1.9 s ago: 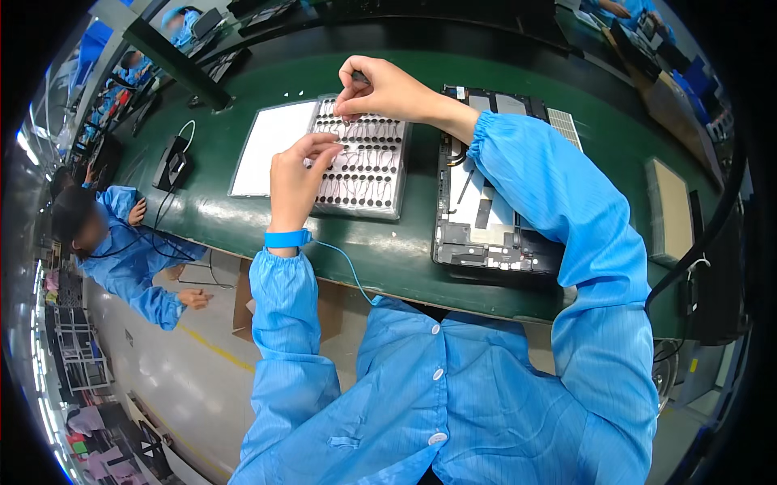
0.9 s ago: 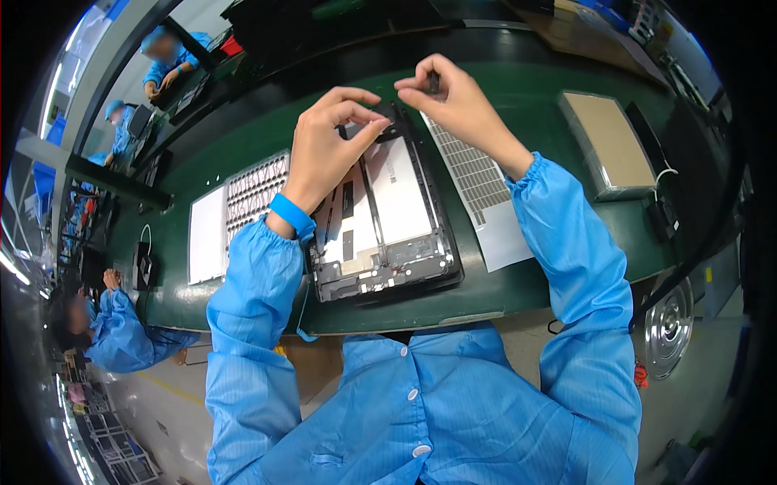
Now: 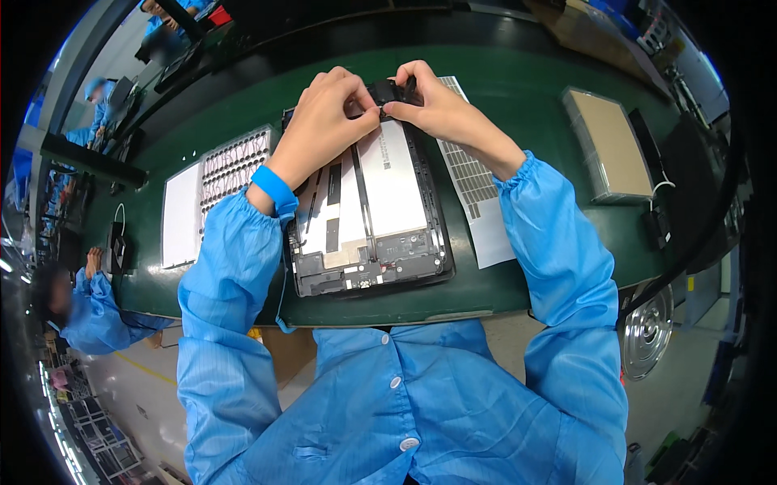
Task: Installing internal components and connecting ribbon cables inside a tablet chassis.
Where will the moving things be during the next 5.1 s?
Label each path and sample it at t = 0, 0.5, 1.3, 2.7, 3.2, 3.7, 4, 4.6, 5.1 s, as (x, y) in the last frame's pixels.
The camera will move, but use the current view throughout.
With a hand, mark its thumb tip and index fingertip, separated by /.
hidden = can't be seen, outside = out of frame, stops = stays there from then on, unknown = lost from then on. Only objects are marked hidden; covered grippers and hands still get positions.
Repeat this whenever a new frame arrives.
open black tablet chassis: (364, 194) (349, 179) (211, 98) stops
open black tablet chassis: hidden hidden (368, 170) (366, 185) stops
black tweezers: (410, 87) (445, 153) hidden (554, 124) (512, 169) (504, 173) (522, 153) (362, 80) (363, 82)
small grey adhesive strip: hidden hidden hidden hidden hidden (475, 208) (498, 165) (331, 117) (333, 121)
left hand: (371, 112)/(362, 108) (300, 184)/(268, 138) (383, 234)/(328, 159) (348, 301)/(302, 244) (471, 259)/(470, 230) (466, 251)/(475, 227) (442, 221)/(454, 191) (319, 143)/(314, 124) (322, 141)/(322, 128)
right hand: (382, 108)/(394, 83) (399, 179)/(424, 139) (358, 22)/(368, 14) (542, 109)/(518, 109) (499, 166)/(494, 173) (490, 174)/(483, 177) (521, 140)/(509, 150) (344, 78)/(354, 90) (346, 77)/(356, 88)

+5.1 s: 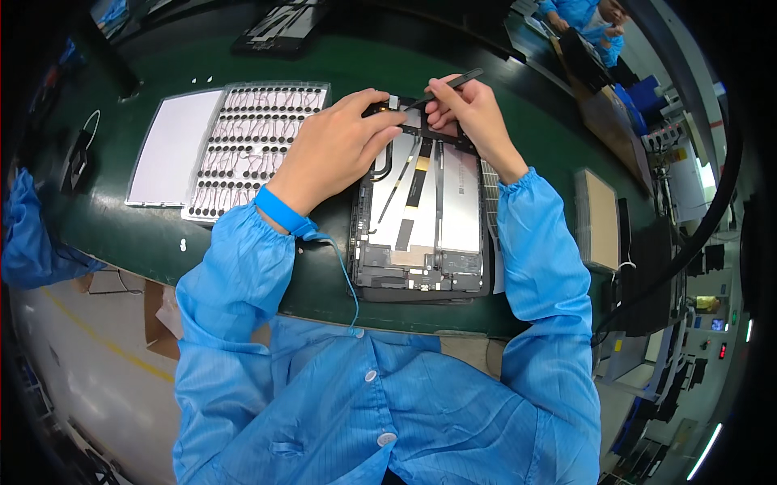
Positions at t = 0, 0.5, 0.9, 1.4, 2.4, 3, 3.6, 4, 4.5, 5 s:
black tweezers: (442, 91) (536, 115) (531, 229) (527, 231) (485, 114) (509, 113) (272, 123) (261, 129) (277, 107) (281, 97)
small round wired component: hidden hidden hidden hidden hidden hidden hidden (241, 142) (247, 137) (254, 128)
small grey adhesive strip: hidden hidden (494, 243) (497, 241) (452, 123) hidden hidden hidden hidden hidden
left hand: (392, 130)/(393, 117) (388, 94)/(409, 85) (480, 235)/(486, 225) (472, 231)/(473, 223) (433, 133)/(438, 126) (434, 144)/(446, 129) (340, 224)/(342, 225) (225, 151)/(223, 148) (247, 147)/(238, 140) (237, 155)/(232, 148)
right hand: (433, 80)/(428, 92) (523, 110)/(511, 106) (520, 227)/(519, 223) (514, 230)/(511, 229) (478, 104)/(469, 113) (495, 102)/(487, 101) (276, 142)/(257, 134) (272, 142)/(250, 139) (248, 126)/(259, 104) (255, 113)/(268, 96)

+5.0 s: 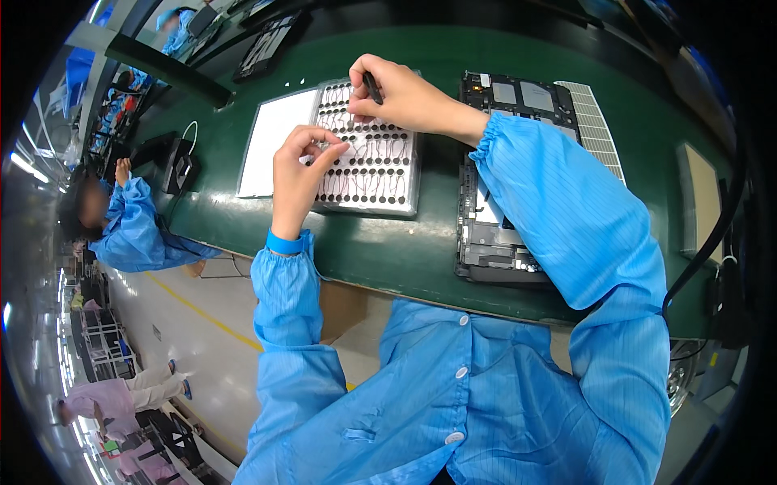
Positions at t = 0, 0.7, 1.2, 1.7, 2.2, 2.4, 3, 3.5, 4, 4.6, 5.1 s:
open black tablet chassis: (516, 176) (516, 176) (516, 176) (516, 176) (516, 176) (516, 176) (516, 176) (524, 158) (477, 7) (463, 29) (463, 29)
black tweezers: (371, 87) (511, 5) (603, 91) (594, 95) (583, 86) (565, 94) (567, 103) (622, 157) (641, 158) (654, 159) (631, 194)
white sheet of grey adhesive strips: (597, 139) (597, 139) (597, 139) (597, 139) (597, 139) (597, 139) (597, 139) (597, 139) (597, 139) (597, 139) (611, 187)
small round wired component: (352, 119) (447, 18) (563, 100) (558, 107) (549, 104) (544, 108) (544, 111) hidden hidden hidden hidden
left hand: (340, 144)/(334, 139) (431, 25)/(431, 12) (554, 97)/(557, 88) (551, 109)/(555, 95) (548, 115)/(539, 112) (549, 119)/(540, 113) (542, 108)/(535, 96) (501, 140)/(475, 85) (513, 148)/(499, 108) (599, 249)/(606, 234) (591, 217)/(612, 182)
right hand: (350, 105)/(359, 88) outside (572, 93)/(578, 83) (567, 104)/(578, 96) (556, 92)/(570, 77) (543, 110)/(550, 84) (544, 110)/(555, 94) (590, 149)/(607, 133) outside (646, 146)/(633, 153) (610, 223)/(616, 179)

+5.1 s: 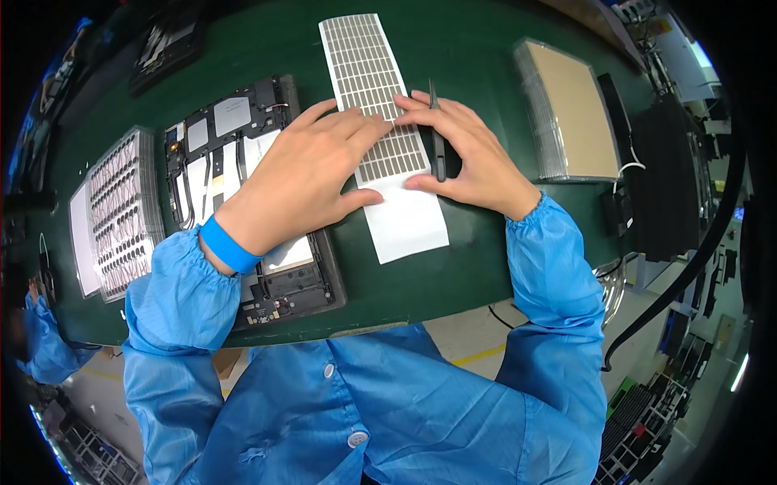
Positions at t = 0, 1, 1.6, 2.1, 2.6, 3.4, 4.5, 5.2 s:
black tweezers: (436, 131) (444, 138) (444, 120) (485, 100) (454, 110) (237, 57) (336, 0) (456, 116)
left hand: (373, 185)/(392, 129) (362, 154)/(364, 142) (363, 153)/(357, 124) (378, 187)/(399, 163) (390, 193)/(407, 163) (201, 160)/(188, 114) (188, 159)/(197, 136) (386, 215)/(402, 184)
right hand: (413, 178)/(403, 121) (403, 156)/(406, 136) (412, 150)/(406, 102) (442, 106)/(434, 105) (433, 119)/(430, 117) (219, 66)/(230, 70) (321, 4)/outside (446, 115)/(442, 111)

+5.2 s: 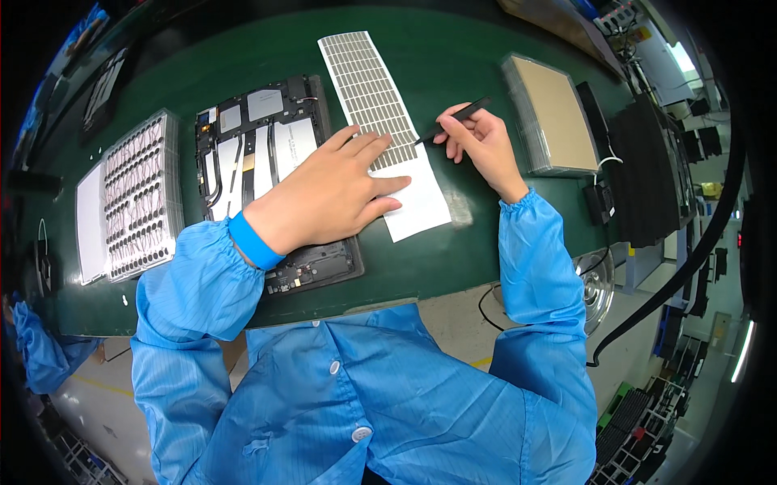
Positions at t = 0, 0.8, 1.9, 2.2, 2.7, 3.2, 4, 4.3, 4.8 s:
black tweezers: (452, 121) (323, 52) (345, 28) (156, 123) (115, 197) (131, 198) (127, 156) (129, 155) (129, 137)
small round wired component: hidden hidden hidden hidden hidden (127, 214) (119, 201) (122, 201) (120, 183)
left hand: (393, 201)/(406, 176) (270, 126)/(266, 81) (270, 155)/(274, 116) (157, 241)/(158, 238) (122, 248)/(130, 241) (99, 214)/(100, 207) (124, 207)/(116, 207) (126, 206)/(120, 205) (125, 190)/(117, 188)
right hand: (443, 120)/(439, 118) (310, 46)/(311, 59) (334, 24)/(320, 23) (155, 149)/(143, 140) (141, 200)/(129, 204) (145, 202)/(134, 205) (119, 196)/(116, 173) (120, 193)/(118, 171) (119, 174)/(119, 150)

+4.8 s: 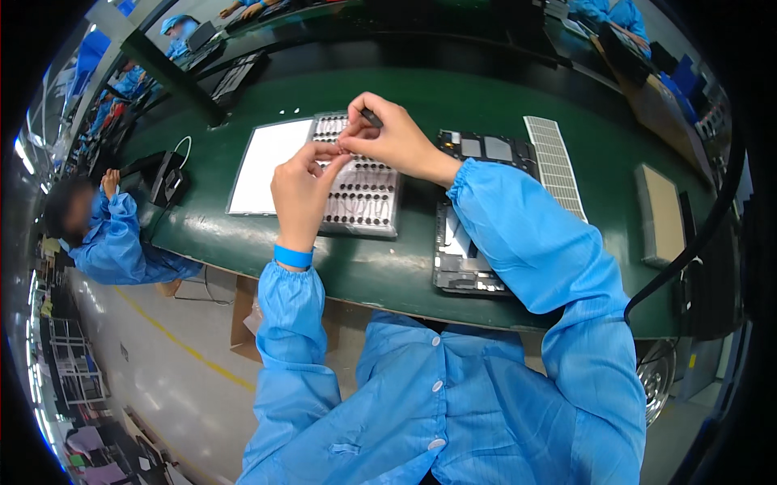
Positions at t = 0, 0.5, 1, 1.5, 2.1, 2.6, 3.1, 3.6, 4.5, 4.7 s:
open black tablet chassis: (483, 212) (483, 212) (483, 212) (483, 212) (484, 214) (464, 93) (411, 81) stops
black tweezers: (370, 118) (534, 113) (532, 146) (531, 145) (549, 201) (570, 203) (588, 205) (604, 207) (603, 202) (597, 186)
small round wired component: (342, 149) (499, 122) (506, 161) (504, 161) hidden hidden hidden hidden hidden hidden
small grey adhesive strip: hidden hidden hidden hidden hidden hidden hidden hidden (581, 205) (571, 191)
left hand: (345, 157)/(335, 151) (490, 124)/(485, 116) (504, 168)/(498, 164) (502, 164)/(496, 157) (472, 183)/(458, 143) (444, 159)/(426, 131) (492, 199)/(496, 200) (540, 261)/(554, 247) (494, 170)/(513, 147) (451, 156)/(451, 138)
right hand: (347, 141)/(354, 122) (505, 119)/(508, 110) (509, 158)/(519, 144) (506, 163)/(518, 144) (528, 216)/(546, 197) (520, 81)/(531, 68) (498, 54)/(492, 54) (599, 200)/(593, 200) (610, 194)/(597, 194) (599, 174)/(583, 178)

